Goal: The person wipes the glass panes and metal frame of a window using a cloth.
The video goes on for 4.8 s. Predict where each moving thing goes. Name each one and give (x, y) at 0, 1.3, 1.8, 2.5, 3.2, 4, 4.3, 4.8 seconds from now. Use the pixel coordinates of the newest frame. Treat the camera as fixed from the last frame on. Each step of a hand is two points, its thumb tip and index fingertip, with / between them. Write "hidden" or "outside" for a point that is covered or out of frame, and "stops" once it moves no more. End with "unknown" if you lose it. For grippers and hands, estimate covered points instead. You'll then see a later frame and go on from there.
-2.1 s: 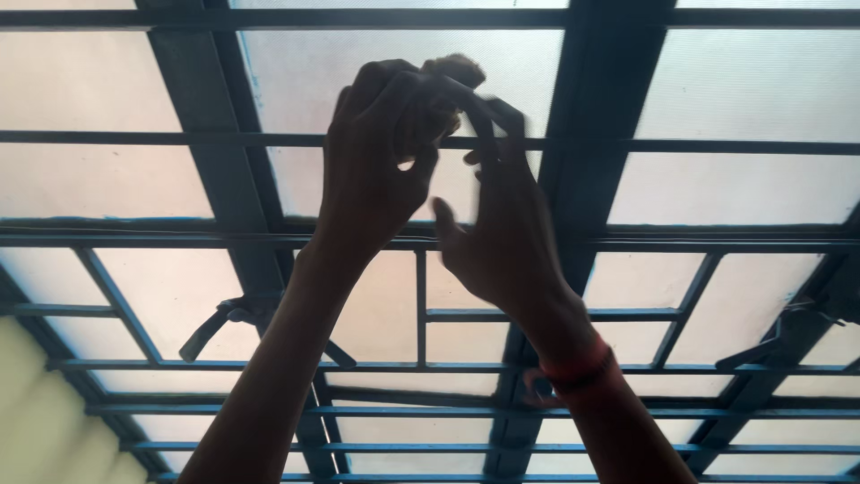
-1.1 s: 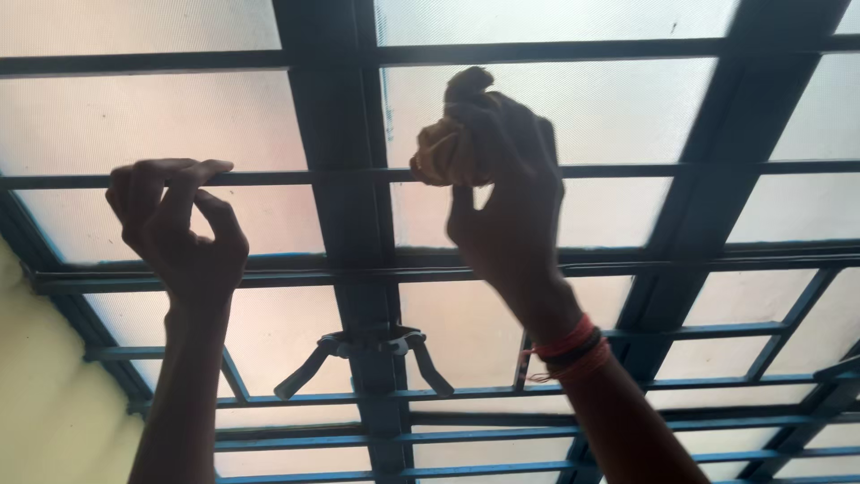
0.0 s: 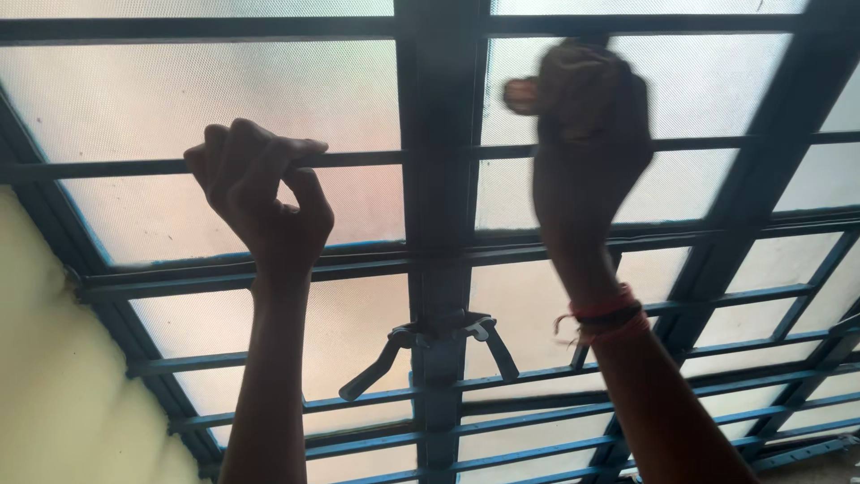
orange cloth: (567, 89) (423, 146) (396, 156) (448, 133) (442, 133) (482, 105) (426, 142) (450, 109)
left hand: (290, 148)/(316, 152) (293, 156)/(318, 155) (294, 158)/(318, 153) (298, 164)/(319, 152) stops
right hand: (537, 82)/(549, 87) (413, 156)/(408, 125) (404, 165)/(385, 142) (454, 134)/(446, 120) (444, 136)/(439, 127) (486, 102)/(492, 106) (434, 139)/(428, 135) (469, 117)/(463, 113)

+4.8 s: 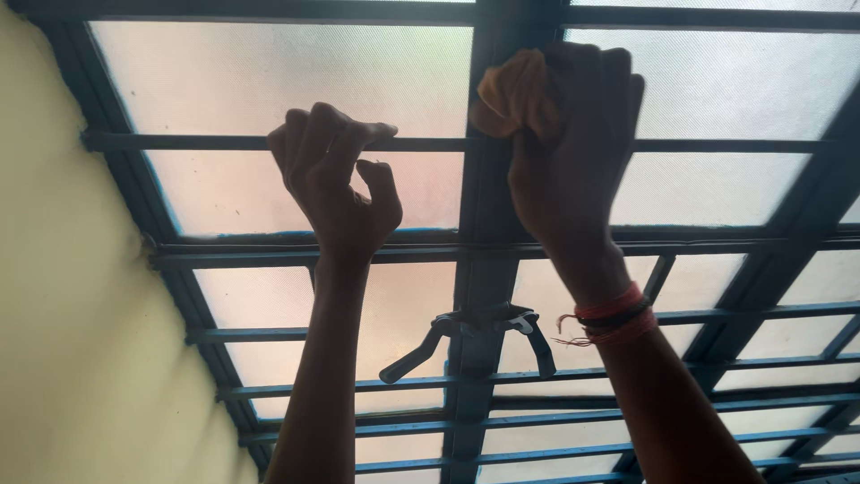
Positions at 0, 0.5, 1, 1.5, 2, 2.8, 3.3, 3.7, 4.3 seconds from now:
orange cloth: (519, 94) (502, 70) (502, 50) (495, 44) (536, 41) (500, 126) (488, 196) (470, 271) (486, 119)
right hand: (537, 103)/(533, 98) (527, 87)/(524, 55) (523, 66)/(525, 39) (540, 41)/(514, 60) (555, 34)/(532, 46) (483, 144)/(485, 111) (467, 214)/(473, 202) (447, 278)/(464, 268) (477, 131)/(473, 107)

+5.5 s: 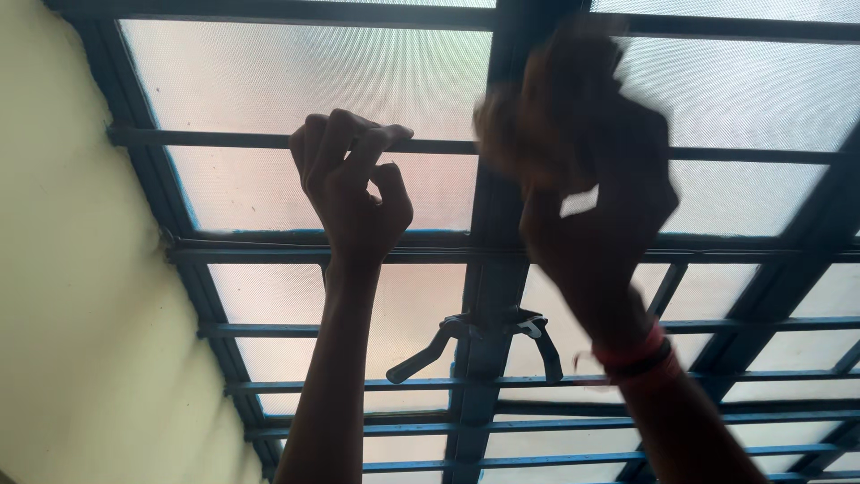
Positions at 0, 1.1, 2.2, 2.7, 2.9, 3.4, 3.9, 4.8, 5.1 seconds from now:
orange cloth: (548, 108) (500, 250) (503, 230) (522, 170) (527, 152) (393, 121) (532, 146) (441, 104) (544, 118)
left hand: (377, 155)/(400, 137) (379, 157)/(404, 142) (376, 159)/(398, 141) (428, 179)/(396, 100) (546, 251)/(512, 128) (415, 141)/(382, 74) (530, 170)/(545, 124) (451, 126)/(412, 65) (556, 145)/(546, 72)
right hand: (537, 144)/(561, 112) (506, 255)/(497, 247) (511, 272)/(485, 244) (523, 185)/(551, 140) (503, 194)/(513, 152) (616, 146)/(616, 146) (608, 175)/(624, 159) (638, 169)/(643, 158) (632, 174)/(638, 149)

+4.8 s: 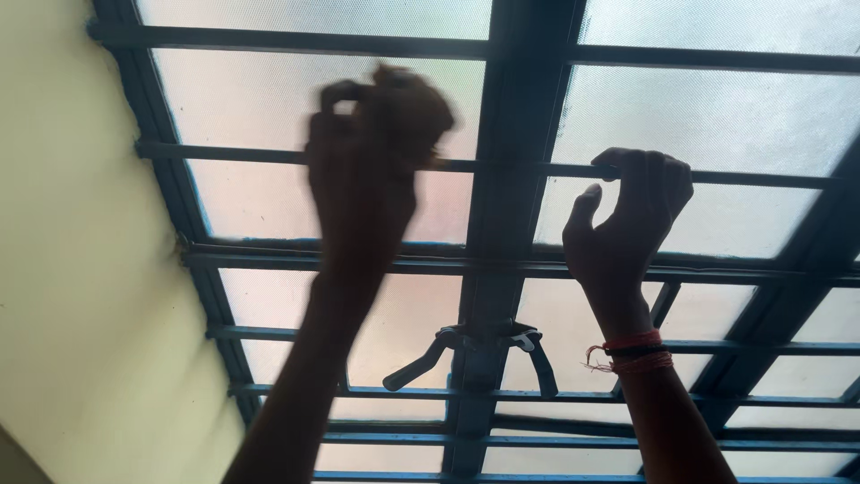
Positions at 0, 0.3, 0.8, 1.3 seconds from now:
orange cloth: (407, 118) (500, 135) (238, 102) (509, 127)
left hand: (419, 138)/(378, 82) (514, 161)/(498, 94) (249, 123)/(249, 70) (504, 152)/(501, 90)

